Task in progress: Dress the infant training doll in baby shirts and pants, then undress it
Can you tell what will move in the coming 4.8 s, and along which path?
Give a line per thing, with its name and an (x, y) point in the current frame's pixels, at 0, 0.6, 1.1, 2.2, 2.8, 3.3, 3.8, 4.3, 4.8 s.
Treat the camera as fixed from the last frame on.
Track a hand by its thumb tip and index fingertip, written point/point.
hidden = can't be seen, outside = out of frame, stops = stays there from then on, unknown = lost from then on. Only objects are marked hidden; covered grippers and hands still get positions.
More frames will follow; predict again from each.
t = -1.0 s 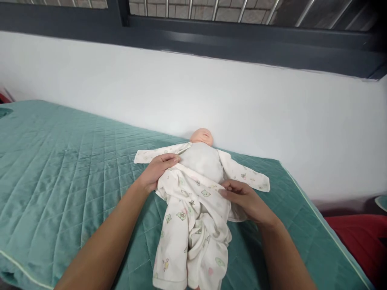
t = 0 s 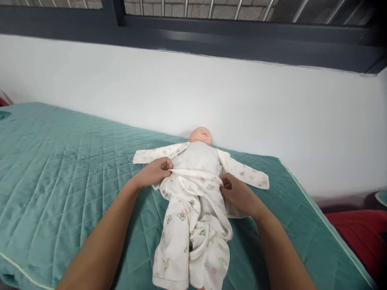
left hand: (169, 174)/(171, 170) (174, 180)/(174, 172) (178, 172)/(178, 173) (178, 180)/(183, 176) (178, 181)/(185, 174) (173, 175)/(176, 174) (179, 177)/(185, 173) (181, 175)/(186, 173) (174, 172)/(176, 173)
right hand: (223, 188)/(221, 186) (220, 181)/(221, 180) (217, 184)/(223, 184) (218, 188)/(220, 181) (219, 184)/(221, 181) (221, 185)/(218, 177) (220, 183)/(214, 173) (218, 180)/(213, 172) (220, 181)/(215, 175)

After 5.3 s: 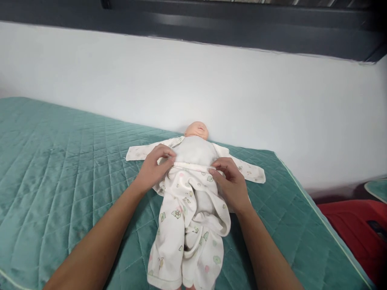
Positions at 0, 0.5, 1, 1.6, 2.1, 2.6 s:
white printed baby pants: (186, 219) (185, 223) (185, 210) (187, 212) stops
left hand: (174, 160)/(176, 157) (186, 168)/(181, 169) (182, 146)/(179, 151) (170, 150)/(172, 145) (159, 150)/(162, 143) (166, 152)/(159, 160)
right hand: (213, 169)/(214, 167) (205, 176)/(209, 173) (201, 150)/(205, 153) (212, 158)/(214, 157) (218, 162)/(220, 157) (216, 163)/(216, 156)

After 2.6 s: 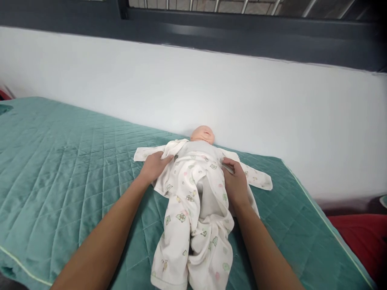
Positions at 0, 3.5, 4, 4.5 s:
white printed baby pants: (193, 216) (190, 217) (189, 217) (205, 225)
white printed baby shirt: (171, 150) (157, 156) stops

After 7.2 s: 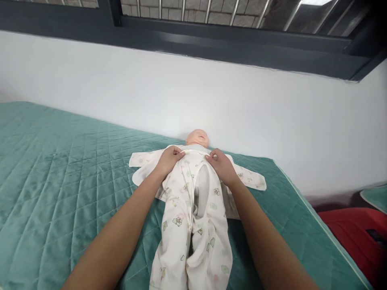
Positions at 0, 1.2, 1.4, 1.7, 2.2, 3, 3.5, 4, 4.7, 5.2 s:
left hand: (186, 152)/(182, 154) (172, 172)/(175, 173) (172, 172)/(174, 173) (172, 170)/(172, 170) (171, 168)/(172, 169) (186, 171)/(187, 166) (187, 169)/(188, 163) (189, 165)/(190, 162) (186, 165)/(187, 167) unknown
right hand: (206, 156)/(211, 161) (216, 178)/(214, 179) (217, 175)/(215, 182) (214, 183)/(213, 181) (218, 179)/(221, 181) (210, 172)/(207, 167) (212, 173)/(208, 166) (216, 170)/(209, 169) (210, 177)/(203, 172) (211, 172)/(206, 168)

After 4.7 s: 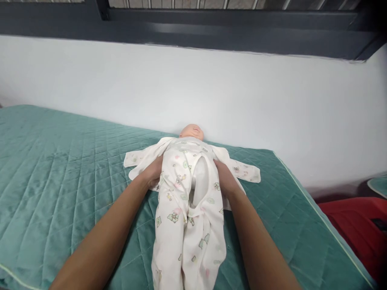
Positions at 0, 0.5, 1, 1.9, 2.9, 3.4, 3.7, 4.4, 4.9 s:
white printed baby pants: (187, 211) (188, 210) (188, 211) (188, 205) (186, 198) (188, 204) (185, 209) (188, 207) (190, 228)
right hand: (206, 169)/(200, 164) (207, 163)/(202, 160) (211, 162)/(206, 161) (209, 145)/(207, 146) (195, 140)/(199, 147) (201, 143)/(198, 144) (220, 184)/(221, 172) outside/(202, 282) outside

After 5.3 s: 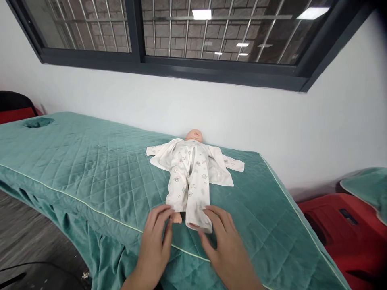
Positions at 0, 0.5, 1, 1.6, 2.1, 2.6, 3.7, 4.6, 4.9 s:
left hand: (169, 223)/(176, 210) (170, 208)/(173, 207) (162, 226)/(163, 223) (166, 173)/(170, 167) (182, 175)/(185, 175) (180, 173)/(181, 175) (159, 166)/(156, 165) (156, 164)/(156, 159) (156, 165)/(157, 160)
right hand: (203, 229)/(199, 212) (184, 206)/(180, 209) (175, 218)/(168, 221) (207, 181)/(200, 179) (203, 176)/(198, 172) (207, 182)/(201, 179) (223, 177)/(226, 180) (209, 164)/(204, 154) (209, 163)/(207, 162)

